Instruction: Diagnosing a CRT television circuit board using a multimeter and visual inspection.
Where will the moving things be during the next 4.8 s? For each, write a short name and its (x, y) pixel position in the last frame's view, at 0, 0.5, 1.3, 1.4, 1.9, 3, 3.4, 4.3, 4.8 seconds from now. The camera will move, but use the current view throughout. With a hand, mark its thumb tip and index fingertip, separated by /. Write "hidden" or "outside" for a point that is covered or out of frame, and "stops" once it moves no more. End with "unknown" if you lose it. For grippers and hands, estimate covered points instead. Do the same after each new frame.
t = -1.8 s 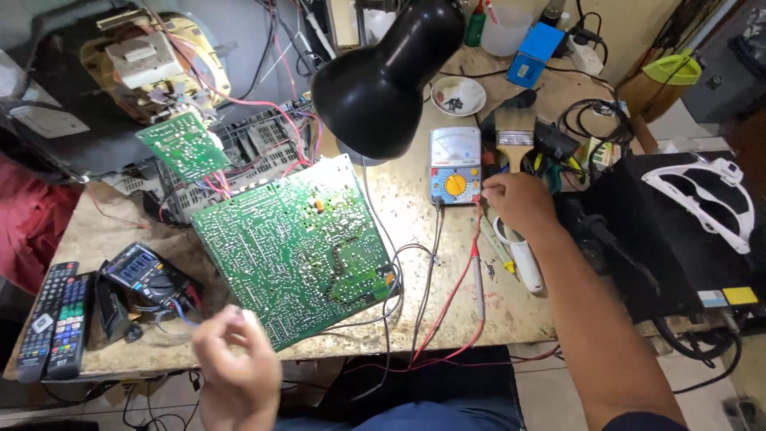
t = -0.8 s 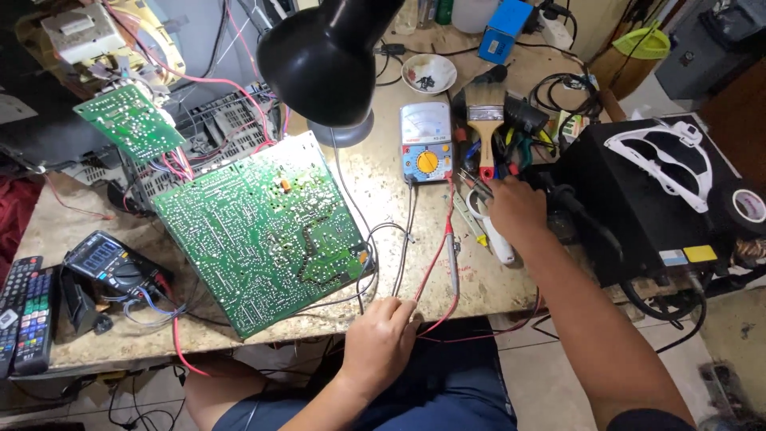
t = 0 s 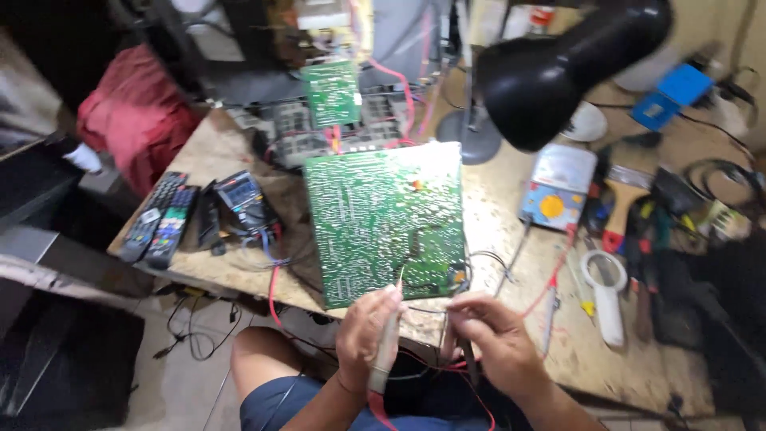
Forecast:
grey test probe with red lead: (387, 341) (352, 271) (356, 269) (357, 268) (357, 270) (372, 277) stops
grey test probe with black lead: (464, 341) (469, 237) (439, 258) (439, 258) (440, 259) (438, 260) (428, 264) (440, 260) (437, 260)
left hand: (398, 309)/(398, 295) (374, 253)/(366, 239) (375, 247)/(368, 235) (374, 247)/(368, 234) (375, 247)/(369, 237) (385, 244)/(380, 232) stops
right hand: (457, 320)/(445, 307) (454, 228)/(445, 225) (425, 249)/(420, 236) (424, 249)/(421, 237) (422, 249)/(419, 236) (419, 248)/(418, 238) (407, 254)/(406, 243) (422, 249)/(420, 239) (419, 251)/(418, 238)

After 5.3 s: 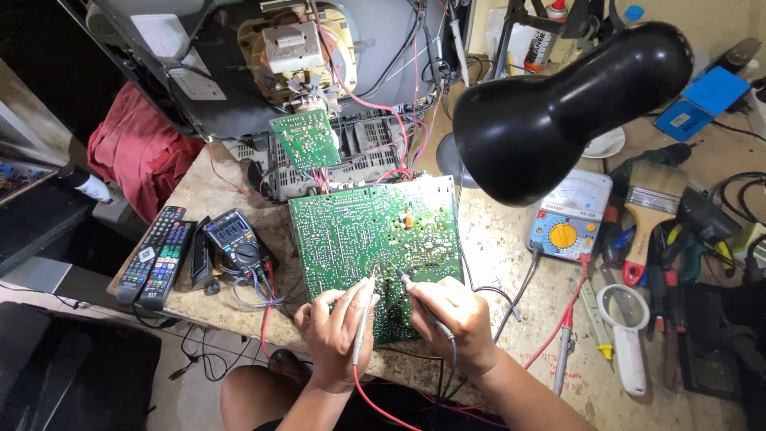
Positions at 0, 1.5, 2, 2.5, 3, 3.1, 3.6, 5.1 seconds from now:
grey test probe with red lead: (361, 326) (359, 326) (376, 309) (399, 282) (400, 274) (400, 274) (400, 272) (405, 270)
grey test probe with black lead: (430, 311) (429, 311) (509, 252) (509, 256) (507, 256) (507, 256) (504, 257) (501, 257)
left hand: (373, 294)/(371, 280) (373, 295)/(371, 282) (396, 285)/(386, 274) (424, 259)/(421, 251) (423, 255)/(424, 242) (423, 254)/(424, 242) (423, 254)/(423, 242) (429, 250)/(431, 238)
right hand: (411, 303)/(409, 288) (411, 297)/(411, 286) (494, 240)/(487, 226) (480, 244)/(480, 239) (476, 244)/(475, 240) (475, 244)/(474, 241) (472, 247)/(472, 245) (471, 248)/(471, 250)

